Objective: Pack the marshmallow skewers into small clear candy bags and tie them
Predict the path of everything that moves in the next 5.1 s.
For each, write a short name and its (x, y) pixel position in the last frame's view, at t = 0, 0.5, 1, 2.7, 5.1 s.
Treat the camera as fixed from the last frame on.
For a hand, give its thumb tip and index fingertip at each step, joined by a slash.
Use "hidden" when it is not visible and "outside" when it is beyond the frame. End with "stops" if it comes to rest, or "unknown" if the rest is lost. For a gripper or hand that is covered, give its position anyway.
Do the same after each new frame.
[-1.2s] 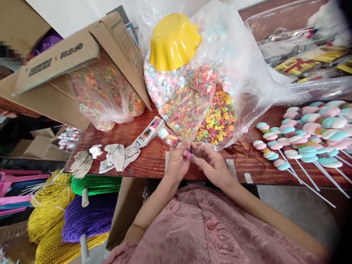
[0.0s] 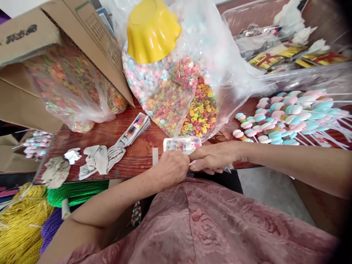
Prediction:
marshmallow skewer in clear printed bag: hidden hidden (204, 145) (230, 201) hidden
left hand: (183, 165)/(181, 168) (182, 175)/(183, 180) (193, 162)/(191, 169) (194, 186)/(189, 188) (126, 196)/(133, 190)

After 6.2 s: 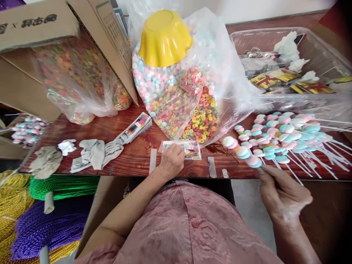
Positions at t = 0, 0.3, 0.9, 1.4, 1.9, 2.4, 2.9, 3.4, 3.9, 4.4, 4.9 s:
pastel marshmallow skewer with white tip: (223, 157) (218, 158) (215, 158) (211, 157) (223, 160) (212, 162) (228, 166) (228, 170) (227, 169) (213, 167) (212, 163)
left hand: (181, 154)/(182, 158) (182, 153)/(182, 158) (180, 153)/(181, 157) (182, 154)/(179, 156) (183, 155)/(180, 157) (184, 156)/(181, 159) (187, 159)/(180, 160) stops

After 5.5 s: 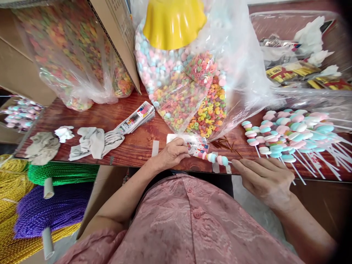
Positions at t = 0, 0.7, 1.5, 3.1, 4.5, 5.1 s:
pastel marshmallow skewer with white tip: (212, 158) (206, 157) (198, 160) (187, 146) (194, 159) (191, 165)
small clear printed candy bag: (192, 147) (193, 149) (194, 156) (187, 146) (194, 158) (191, 164)
left hand: (190, 155)/(187, 157) (192, 157)/(188, 159) (204, 173)/(194, 162) (192, 140)/(188, 145) (194, 161)/(187, 170) (203, 158)/(199, 162)
right hand: (242, 167)/(232, 164) (234, 167)/(227, 164) (219, 163)/(210, 164) (196, 145)/(195, 140) (246, 160)/(233, 158) (245, 156)/(241, 161)

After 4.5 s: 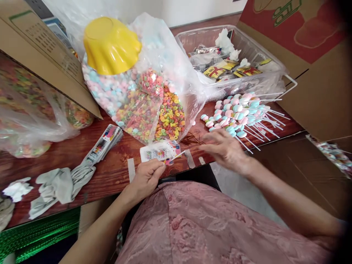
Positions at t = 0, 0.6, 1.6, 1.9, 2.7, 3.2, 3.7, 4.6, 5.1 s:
pastel marshmallow skewer with white tip: (164, 164) (162, 171) (151, 163) (151, 164) (154, 155) (155, 156) (151, 175) (142, 194) (147, 134)
small clear printed candy bag: (164, 164) (162, 171) (151, 163) (151, 164) (154, 155) (155, 156) (151, 175) (142, 194) (147, 134)
gold twist tie: hidden (206, 153) (160, 153) (159, 155) (151, 147) (157, 146) (158, 159) (160, 191) hidden
left hand: (164, 167)/(161, 178) (169, 161)/(171, 165) (155, 151)/(157, 157) (155, 151)/(156, 158) (154, 150)/(157, 158) (153, 146)/(156, 157) (161, 165)/(162, 172) (152, 198)/(155, 193) (164, 169)/(162, 169)
right hand: (207, 149)/(197, 151) (204, 146)/(203, 151) (159, 159)/(164, 155) (158, 162)/(163, 155) (157, 149)/(148, 149) (160, 149)/(161, 143) (163, 162)/(167, 165) (161, 189)/(165, 191) (151, 143)/(151, 150)

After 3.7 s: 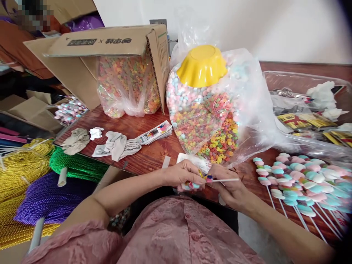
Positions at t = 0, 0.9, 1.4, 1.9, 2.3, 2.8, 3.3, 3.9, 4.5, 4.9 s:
pastel marshmallow skewer with white tip: (190, 186) (181, 198) (206, 149) (152, 180) (150, 171) hidden hidden hidden hidden hidden
pastel marshmallow skewer with green candy: (261, 172) (261, 172) (261, 172) (261, 172) (261, 172) (261, 172) (261, 172) (283, 179) (243, 187) (249, 199)
small clear printed candy bag: (190, 186) (181, 198) (206, 149) (152, 180) (150, 170) hidden hidden hidden hidden hidden
small clear printed candy bag: (193, 161) (193, 161) (193, 161) (193, 161) (193, 161) (193, 161) (193, 161) (199, 166) stops
gold twist tie: (202, 175) (199, 208) hidden hidden hidden hidden hidden hidden hidden hidden
left hand: (208, 184)/(201, 190) (194, 211)/(191, 206) (204, 188)/(200, 186) unknown
right hand: (208, 182)/(208, 186) (203, 208)/(201, 211) (210, 160)/(206, 166) (172, 177)/(174, 178) (149, 180)/(153, 185) (180, 188)/(177, 188) (270, 196)/(271, 198) (320, 217)/(315, 207) (264, 207)/(263, 203) (301, 224)/(288, 224)

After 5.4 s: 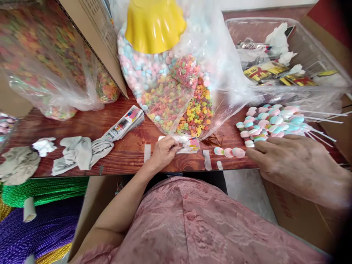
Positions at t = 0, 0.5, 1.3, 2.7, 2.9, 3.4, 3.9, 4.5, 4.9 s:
pastel marshmallow skewer with green candy: (229, 153) (224, 150) (238, 149) (204, 147) (206, 154) (203, 155) (198, 153) (193, 154) (191, 154)
small clear printed candy bag: (183, 142) (183, 143) (183, 142) (182, 144) (184, 147) (186, 148) (184, 147) (184, 149) (188, 152)
left hand: (179, 147)/(178, 150) (180, 146)/(178, 150) (181, 147)/(182, 147) (182, 150)/(182, 152) (182, 151)/(182, 152) (186, 153)/(190, 147) (189, 153)/(187, 151) (186, 154)/(183, 152) (191, 160)/(195, 146)
right hand: (260, 153)/(254, 160) (251, 151)/(247, 157) (269, 153)/(265, 152) (232, 153)/(224, 154) (231, 155)/(226, 155) (227, 156)/(223, 157) (223, 155)/(218, 155) (221, 155)/(213, 157) (212, 151)/(208, 155)

